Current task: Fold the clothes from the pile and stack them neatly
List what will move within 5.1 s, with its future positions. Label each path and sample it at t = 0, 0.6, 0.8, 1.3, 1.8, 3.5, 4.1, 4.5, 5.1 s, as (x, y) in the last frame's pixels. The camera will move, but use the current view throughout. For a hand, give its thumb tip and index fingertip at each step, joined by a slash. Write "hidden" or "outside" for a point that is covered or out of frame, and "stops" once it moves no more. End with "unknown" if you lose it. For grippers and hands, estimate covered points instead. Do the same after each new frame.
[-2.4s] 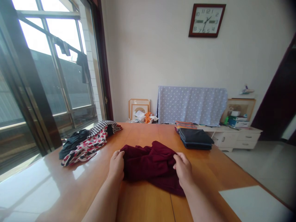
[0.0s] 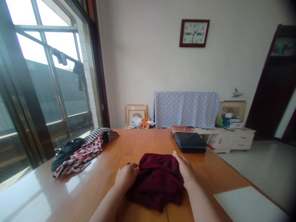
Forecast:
burgundy short-sleeved shirt: (155, 179) (155, 179) (150, 180) (145, 179) (141, 172) (137, 153) (136, 161) (138, 163) (138, 164)
left hand: (138, 169)/(139, 169) (139, 164)/(142, 163) (130, 153)/(132, 153) (120, 168)/(120, 164) (98, 152)/(101, 157) (135, 171)/(127, 173) (96, 158)/(93, 156) unknown
right hand: (176, 154)/(173, 156) (165, 166)/(167, 155) (162, 175)/(162, 159) (171, 156)/(170, 154) (170, 149)/(171, 149) (154, 170)/(155, 159) (176, 153)/(176, 154) (188, 170)/(191, 166) (175, 186)/(171, 173)

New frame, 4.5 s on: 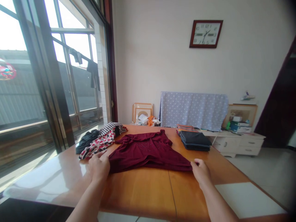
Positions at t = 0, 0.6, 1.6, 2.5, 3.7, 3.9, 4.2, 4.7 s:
burgundy short-sleeved shirt: (147, 153) (148, 153) (146, 154) (146, 173) (147, 170) (148, 169) (148, 166) (149, 163)
right hand: (192, 161)/(195, 159) (180, 173)/(176, 163) (184, 168)/(181, 169) (181, 187)/(183, 191) (156, 152)/(156, 154) (159, 153)/(160, 154) (160, 151)/(161, 152) (167, 142)/(169, 137)

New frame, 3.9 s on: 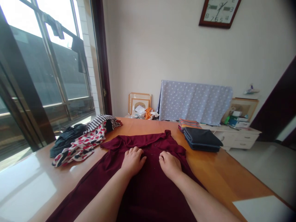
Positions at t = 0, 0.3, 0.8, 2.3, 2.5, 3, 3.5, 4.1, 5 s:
burgundy short-sleeved shirt: (147, 179) (147, 174) (148, 168) (142, 164) (143, 164) (143, 164) (138, 164) (132, 166) (130, 165)
left hand: (146, 157)/(144, 155) (144, 156)/(142, 153) (139, 153)/(136, 146) (137, 151)/(135, 146) (137, 151)/(134, 146) (136, 150)/(134, 146) (121, 141)/(121, 140) (96, 144)/(98, 144) (112, 141)/(114, 141)
right hand: (162, 157)/(161, 158) (163, 153)/(163, 155) (171, 142)/(172, 136) (163, 133)/(163, 132) (164, 132)/(164, 132) (157, 133)/(158, 130) (141, 135)/(140, 135) (118, 144)/(116, 146) (115, 127)/(113, 124)

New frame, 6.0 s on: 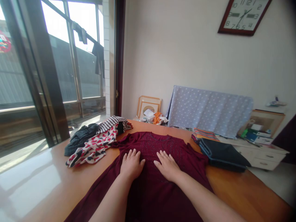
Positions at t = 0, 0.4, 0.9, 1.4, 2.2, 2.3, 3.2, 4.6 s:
burgundy short-sleeved shirt: (150, 182) (156, 187) (159, 199) (159, 203) (169, 216) stops
left hand: (145, 160)/(140, 153) (148, 160)/(140, 152) (142, 155)/(136, 157) (141, 169)/(136, 165) (162, 221)/(150, 191) outside/(150, 193) unknown
right hand: (155, 162)/(157, 154) (175, 171)/(177, 161) (183, 188)/(183, 173) (184, 189)/(184, 174) (186, 217)/(184, 192) (191, 219)/(188, 195) (215, 193)/(186, 174) (221, 207)/(212, 197)

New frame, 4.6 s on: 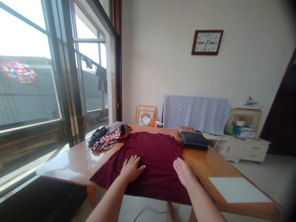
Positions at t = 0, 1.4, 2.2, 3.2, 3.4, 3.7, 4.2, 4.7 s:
burgundy short-sleeved shirt: (150, 163) (147, 170) (150, 174) (148, 172) (147, 170) (144, 169) stops
left hand: (145, 166)/(140, 158) (114, 162)/(111, 164) (134, 166)/(129, 159) (120, 150)/(119, 146) (119, 149)/(119, 148) (111, 140)/(111, 143) (113, 149)/(112, 148) (110, 144)/(109, 142)
right hand: (179, 159)/(177, 158) (171, 183)/(169, 186) (173, 176)/(173, 168) (159, 162)/(159, 159) (157, 161)/(157, 157) stops

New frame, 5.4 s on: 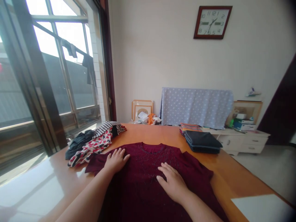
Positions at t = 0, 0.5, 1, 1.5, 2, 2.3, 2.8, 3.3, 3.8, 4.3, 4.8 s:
left hand: (129, 156)/(125, 150) (136, 154)/(133, 150) (162, 162)/(158, 155) (163, 163)/(158, 155) (165, 164)/(158, 155) unknown
right hand: (160, 178)/(158, 169) (170, 164)/(167, 154) (196, 157)/(198, 155) (200, 157)/(201, 159) (206, 159)/(207, 156) (205, 158)/(205, 158) (205, 161)/(205, 154) (200, 157)/(204, 143) (190, 156)/(188, 151) (185, 166)/(182, 158) (201, 171)/(201, 174)

